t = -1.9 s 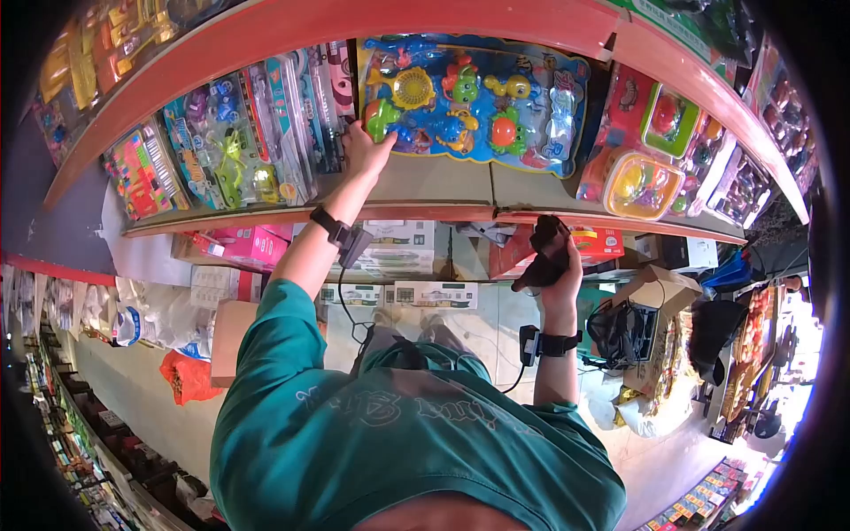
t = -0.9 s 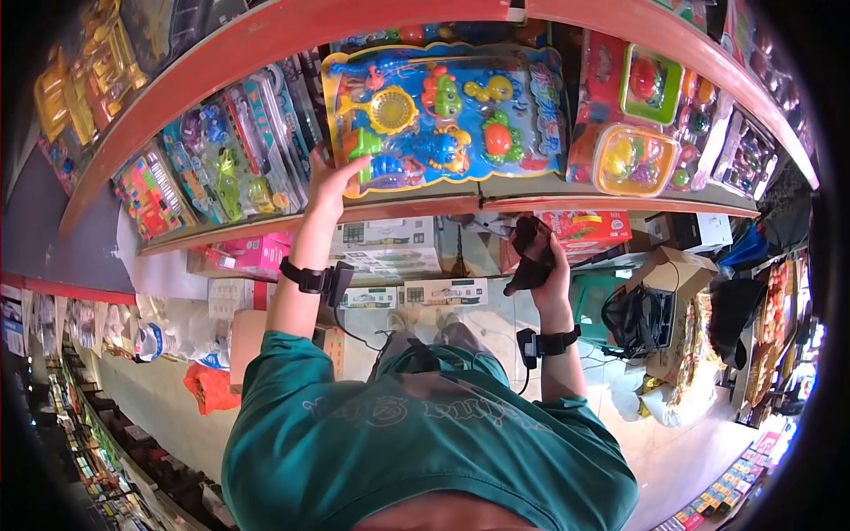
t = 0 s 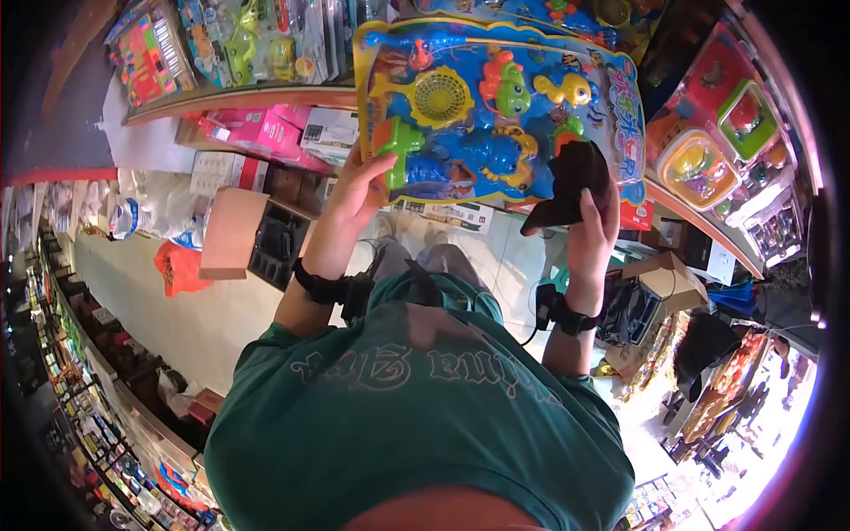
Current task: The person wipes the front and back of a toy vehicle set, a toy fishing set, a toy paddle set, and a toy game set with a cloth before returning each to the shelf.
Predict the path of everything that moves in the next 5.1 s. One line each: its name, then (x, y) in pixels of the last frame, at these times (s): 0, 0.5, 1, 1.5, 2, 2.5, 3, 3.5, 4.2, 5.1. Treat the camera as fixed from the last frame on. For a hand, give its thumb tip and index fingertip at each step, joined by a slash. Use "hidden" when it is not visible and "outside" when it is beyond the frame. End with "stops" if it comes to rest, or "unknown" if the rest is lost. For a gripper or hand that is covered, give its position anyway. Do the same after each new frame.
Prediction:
blue toy fishing set: (502, 113) (487, 128) (489, 131) (490, 133) (494, 134) (494, 132) stops
dark brown cloth: (574, 183) (476, 150) (436, 155) (555, 133) (528, 152) (572, 144) (547, 79) (490, 54) (375, 63) (517, 132)
left hand: (389, 157)/(387, 124) (394, 167)/(393, 143) (392, 165)/(394, 142) (389, 166)/(394, 143) (384, 161)/(391, 141) (383, 164)/(392, 142) stops
right hand: (590, 193)/(598, 163) (475, 174)/(483, 141) (447, 185)/(449, 163) (558, 141)/(569, 115) (534, 148)/(541, 130) (582, 141)/(588, 124) (555, 85)/(562, 68) (490, 73)/(490, 57) (397, 82)/(386, 58) (536, 158)/(538, 129)

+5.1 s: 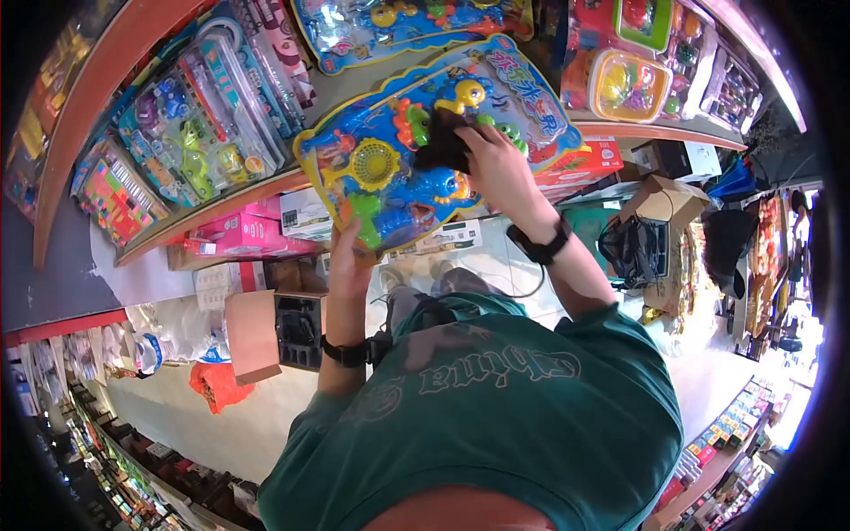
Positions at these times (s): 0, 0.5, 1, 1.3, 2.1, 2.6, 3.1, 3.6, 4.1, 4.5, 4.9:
blue toy fishing set: (432, 146) (429, 149) (432, 149) (430, 148) (426, 173) (427, 170) (424, 168) (426, 169) (424, 170) stops
dark brown cloth: (445, 142) (543, 125) (504, 115) (549, 105) (562, 113) (534, 87) (397, 106) (493, 81) (518, 145) (556, 188) (563, 186)
left hand: (357, 220)/(355, 199) (356, 222)/(355, 202) (352, 220)/(355, 202) (352, 224)/(351, 203) (326, 229)/(327, 205) (333, 230)/(335, 203) (331, 230)/(329, 205) (326, 228)/(328, 207) stops
right hand: (472, 156)/(461, 131) (558, 141)/(555, 114) (518, 124)/(512, 103) (557, 103)/(554, 81) (575, 125)/(576, 106) (548, 92)/(540, 73) (402, 110)/(392, 100) (513, 81)/(509, 74) (537, 164)/(526, 137) (577, 203)/(574, 178) (565, 206)/(570, 185)

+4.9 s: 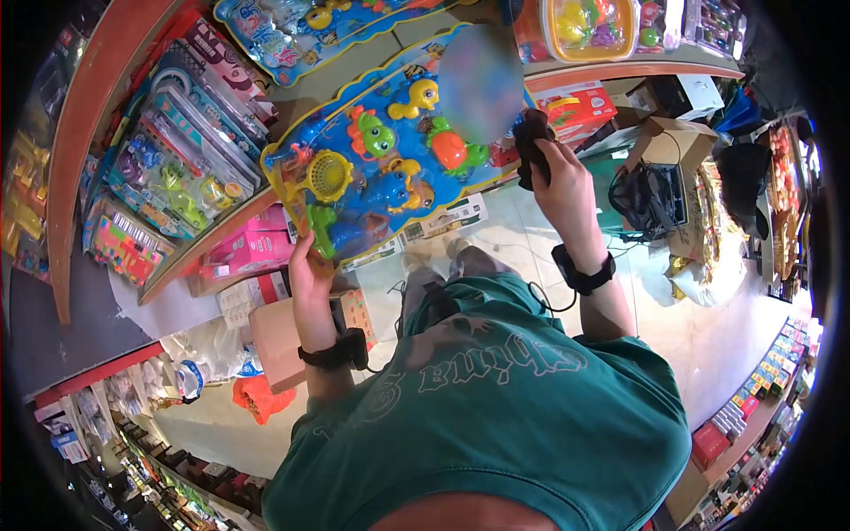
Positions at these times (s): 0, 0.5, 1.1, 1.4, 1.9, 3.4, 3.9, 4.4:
blue toy fishing set: (388, 153) (391, 152) (370, 151) (352, 152) (339, 157) (192, 175) (177, 182) (184, 188)
dark brown cloth: (533, 146) (484, 172) (392, 162) (339, 176) (388, 194) (292, 162) (253, 166) (260, 180)
left hand: (309, 232)/(311, 217) (311, 233)/(318, 219) (334, 233)/(333, 216) (320, 231)/(324, 212) (302, 228)/(306, 203) (178, 249)/(164, 239) (165, 244)/(152, 237) (170, 248)/(158, 240)
right hand: (539, 167)/(540, 143) (491, 183)/(493, 156) (398, 161)/(398, 143) (347, 185)/(345, 164) (396, 177)/(414, 148) (298, 136)/(285, 127) (255, 142)/(250, 135) (259, 160)/(260, 146)

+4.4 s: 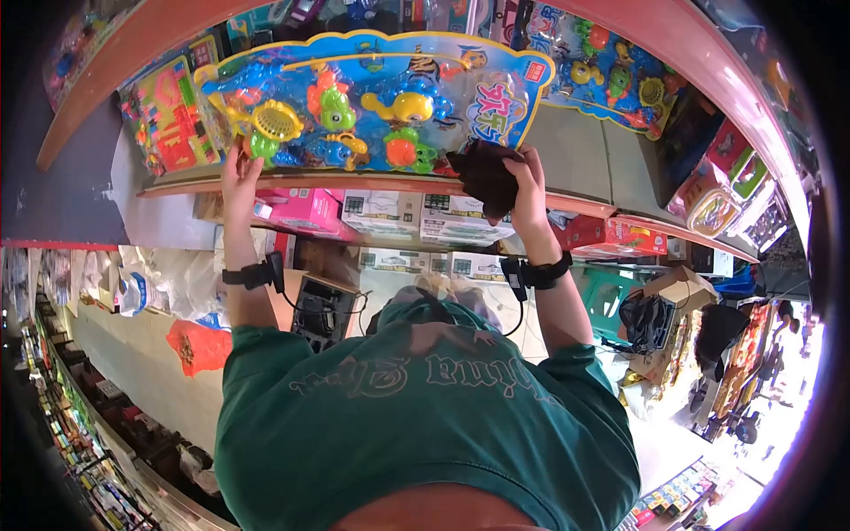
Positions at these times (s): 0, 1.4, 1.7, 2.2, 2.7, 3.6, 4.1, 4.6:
blue toy fishing set: (365, 106) (384, 112) stops
blue toy fishing set: (600, 73) (600, 73) (600, 73) (600, 73) (592, 75) (645, 137) (636, 178) (619, 199)
dark brown cloth: (487, 177) (609, 228) (650, 239) (666, 219) (657, 213) (653, 214) (657, 220) (657, 226)
left hand: (259, 158)/(243, 135) (482, 223)/(488, 201) (581, 205)/(581, 180) (557, 95)/(529, 72) (539, 74)/(495, 52) (612, 185)/(599, 164) (591, 245)/(579, 215) (585, 279)/(576, 248)
right hand: (510, 161)/(507, 145) (642, 228)/(628, 201) (672, 242)/(664, 219) (677, 219)/(679, 207) (661, 213)/(663, 203) (655, 217)/(658, 206) (660, 222)/(665, 210) (659, 231)/(667, 212)

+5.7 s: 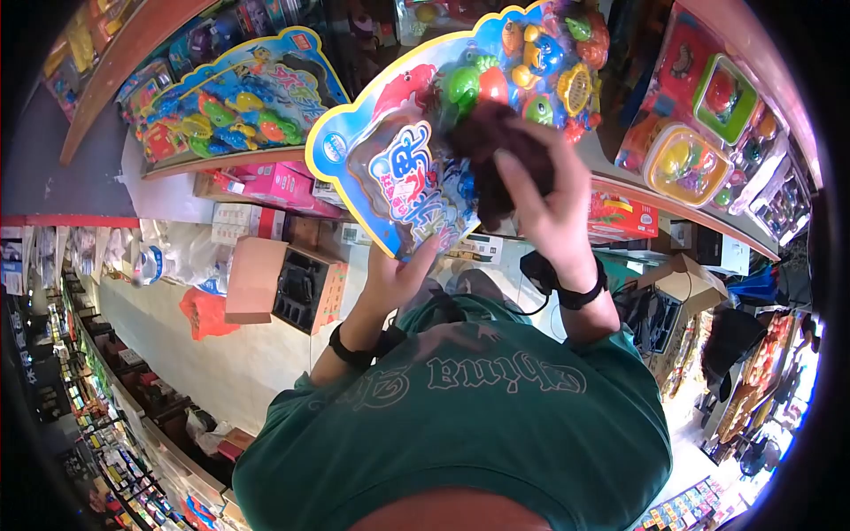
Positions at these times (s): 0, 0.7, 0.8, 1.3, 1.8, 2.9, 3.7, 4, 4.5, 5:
dark brown cloth: (502, 153) (410, 96) (463, 87) (518, 141) (512, 113) (535, 150) (549, 146) (581, 117) (593, 76) (604, 58)
left hand: (434, 242)/(429, 215) (437, 249)/(435, 229) (437, 248)/(436, 226) (432, 245)/(426, 219) (430, 238)/(421, 213) (414, 231)/(397, 204) (421, 234)/(410, 206) (424, 237)/(417, 210) (432, 245)/(429, 223) (433, 252)/(433, 228)
right hand: (502, 161)/(512, 128) (458, 149)/(435, 111) (490, 121)/(480, 82) (527, 163)/(531, 138) (517, 144)/(517, 112) (535, 177)/(542, 150) (553, 159)/(560, 138) (583, 120)/(594, 99) (600, 81)/(615, 62) (597, 62)/(605, 31)

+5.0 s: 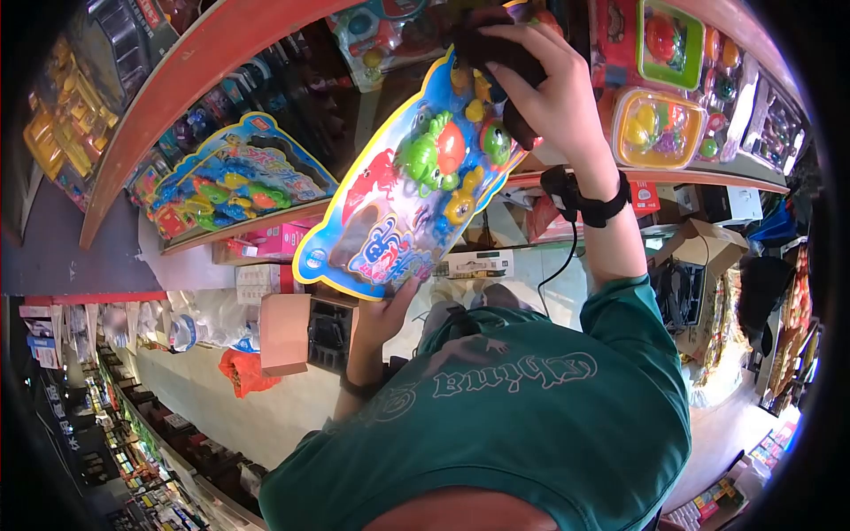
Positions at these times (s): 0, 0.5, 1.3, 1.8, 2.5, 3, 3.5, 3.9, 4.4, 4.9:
blue toy fishing set: (425, 166) (431, 171) (418, 158) (402, 157) (404, 156) (405, 156) (395, 179) (357, 226) (364, 305) (407, 334)
dark brown cloth: (502, 60) (530, 35) (520, 123) (507, 160) (486, 198) (442, 237) (476, 215) (516, 209) (525, 283) (519, 324)
left hand: (414, 283)/(409, 261) (415, 284)/(409, 260) (405, 271)/(394, 243) (392, 255)/(378, 230) (393, 255)/(382, 231) (403, 266)/(390, 238) (392, 293)/(373, 259) (327, 336)/(311, 300) (293, 356)/(304, 329) (342, 335)/(351, 329)
right hand: (498, 66)/(493, 32) (534, 44)/(537, 18) (518, 137)/(522, 113) (508, 177)/(511, 153) (486, 209)/(493, 187) (454, 259)/(454, 234) (483, 235)/(488, 207) (522, 206)/(541, 189) (534, 267)/(534, 246) (526, 305)/(529, 300)

